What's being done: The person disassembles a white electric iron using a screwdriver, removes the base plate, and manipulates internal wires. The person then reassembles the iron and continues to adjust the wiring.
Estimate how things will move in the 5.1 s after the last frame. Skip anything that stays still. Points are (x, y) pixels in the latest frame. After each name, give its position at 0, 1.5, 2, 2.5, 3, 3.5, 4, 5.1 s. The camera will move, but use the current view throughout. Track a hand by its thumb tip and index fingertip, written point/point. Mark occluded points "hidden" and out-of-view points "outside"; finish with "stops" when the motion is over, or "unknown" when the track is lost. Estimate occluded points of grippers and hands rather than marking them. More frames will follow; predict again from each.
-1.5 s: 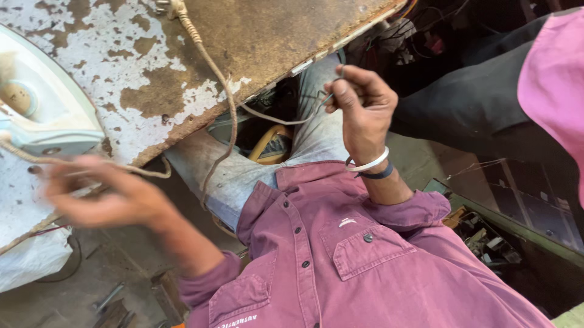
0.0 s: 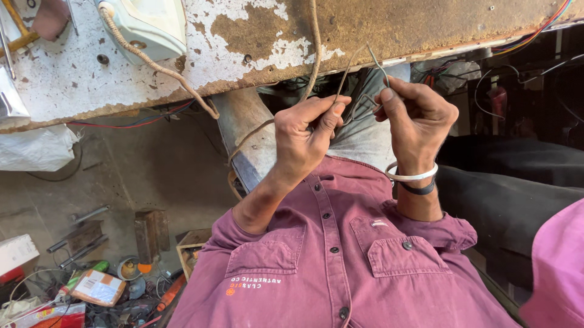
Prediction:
two-core test wire with brown and green ends: (358, 98) (372, 105) (363, 104) (362, 108) (355, 109) (338, 111) (330, 118) (332, 107)
left hand: (342, 106)/(346, 96) (318, 98)/(322, 91) (311, 99)/(314, 92) (312, 104)/(316, 96) (310, 108)/(317, 99) (317, 114)/(327, 105) (290, 107)/(298, 92) (279, 94)/(271, 67)

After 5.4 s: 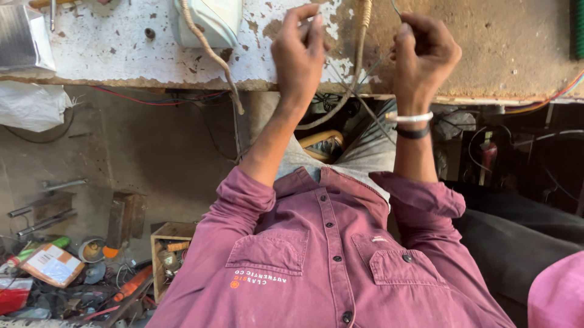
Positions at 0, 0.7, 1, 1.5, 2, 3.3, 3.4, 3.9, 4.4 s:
left hand: (321, 18)/(320, 10) (329, 3)/outside (329, 5)/(328, 8) (329, 5)/(329, 18) (330, 5)/(330, 20) (329, 2)/(327, 7) (330, 1)/(327, 8) (331, 2)/(329, 17) (333, 0)/(331, 15)
right hand: (408, 23)/(405, 16) (397, 12)/(395, 8) (395, 11)/(390, 10) (393, 12)/(387, 12) (393, 11)/(388, 12) (390, 11)/(385, 9) (389, 12)/(384, 8) (396, 9)/(391, 8) (395, 9)/(390, 13)

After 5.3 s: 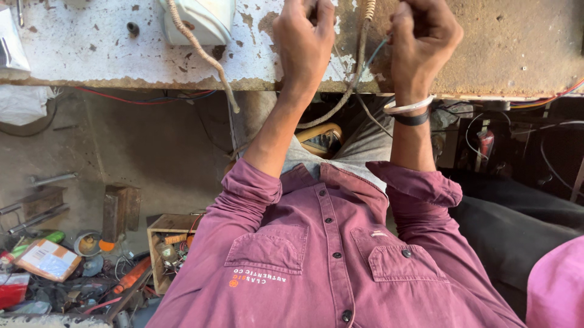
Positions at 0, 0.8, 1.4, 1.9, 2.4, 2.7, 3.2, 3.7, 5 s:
white electric iron: (199, 20) (199, 20) (199, 20) (199, 20) (199, 20) (199, 20) (199, 20) (199, 20) outside
two-core test wire with brown and green ends: (354, 89) (381, 98) (400, 89) (475, 136) (442, 140) (430, 145) (441, 213) hidden hidden
right hand: outside/(403, 1) outside (436, 5)/outside (571, 93)/(583, 91) outside outside (420, 206)/(424, 202) (520, 167)/(527, 157) (540, 5)/(551, 5)

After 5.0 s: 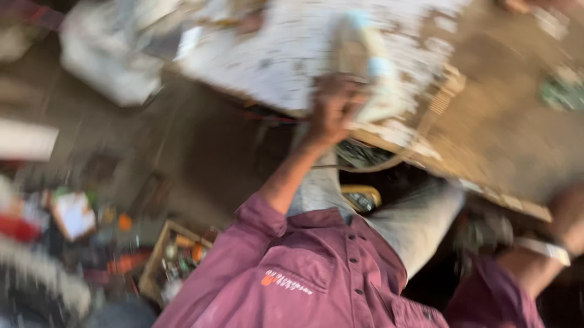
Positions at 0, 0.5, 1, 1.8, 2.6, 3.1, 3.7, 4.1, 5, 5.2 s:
white electric iron: (361, 66) (366, 68) (366, 68) (366, 68) (381, 53) (375, 52) (380, 57) (377, 57) (365, 64) (366, 68)
long screwdriver with blue handle: hidden hidden (223, 3) (465, 188) (505, 171) (503, 167) (484, 173) (475, 184) (404, 172) (393, 172)
left hand: (360, 98)/(360, 92) (282, 36)/(275, 21) (221, 6)/(229, 20) (373, 170)/(374, 163) (390, 79)/(369, 64) (352, 55)/(362, 53) (349, 66)/(362, 59) (347, 69)/(360, 59) (348, 75)/(348, 69) (351, 80)/(351, 68)

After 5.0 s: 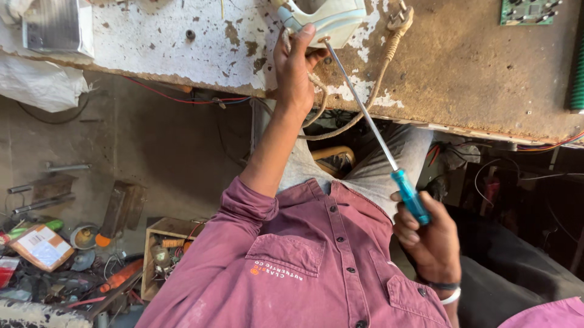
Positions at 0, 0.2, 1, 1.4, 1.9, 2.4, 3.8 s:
white electric iron: (327, 18) (329, 24) (326, 34) (330, 37) (331, 36) (323, 33) (322, 37)
long screwdriver with blue handle: (380, 138) (369, 139) (361, 143) (364, 146) (365, 140) (366, 133) (380, 132)
left hand: (309, 34)/(310, 27) (313, 39)/(312, 25) (309, 50)/(307, 25) (313, 50)/(307, 26) (313, 49)/(307, 21) stops
right hand: (428, 192)/(396, 196) (409, 196)/(383, 201) (380, 202)/(374, 190) (401, 193)/(369, 192) (398, 189)/(373, 186) (403, 187)/(385, 177) (411, 186)/(409, 183)

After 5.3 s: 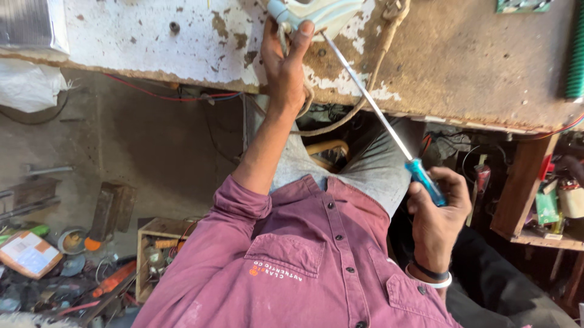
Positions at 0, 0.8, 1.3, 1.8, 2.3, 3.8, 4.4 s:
white electric iron: (318, 15) outside (304, 2) outside outside (367, 39) outside
long screwdriver with blue handle: (385, 122) (392, 130) (440, 133) outside outside outside outside
left hand: (307, 36)/(299, 13) (307, 40)/(293, 16) (293, 35)/(296, 17) outside outside outside/(337, 16) outside
right hand: (417, 184)/(426, 177) (428, 186)/(438, 177) (488, 180)/(534, 170) (538, 123)/outside (516, 65)/(550, 35) (519, 72)/(532, 52) (539, 22)/(553, 1)

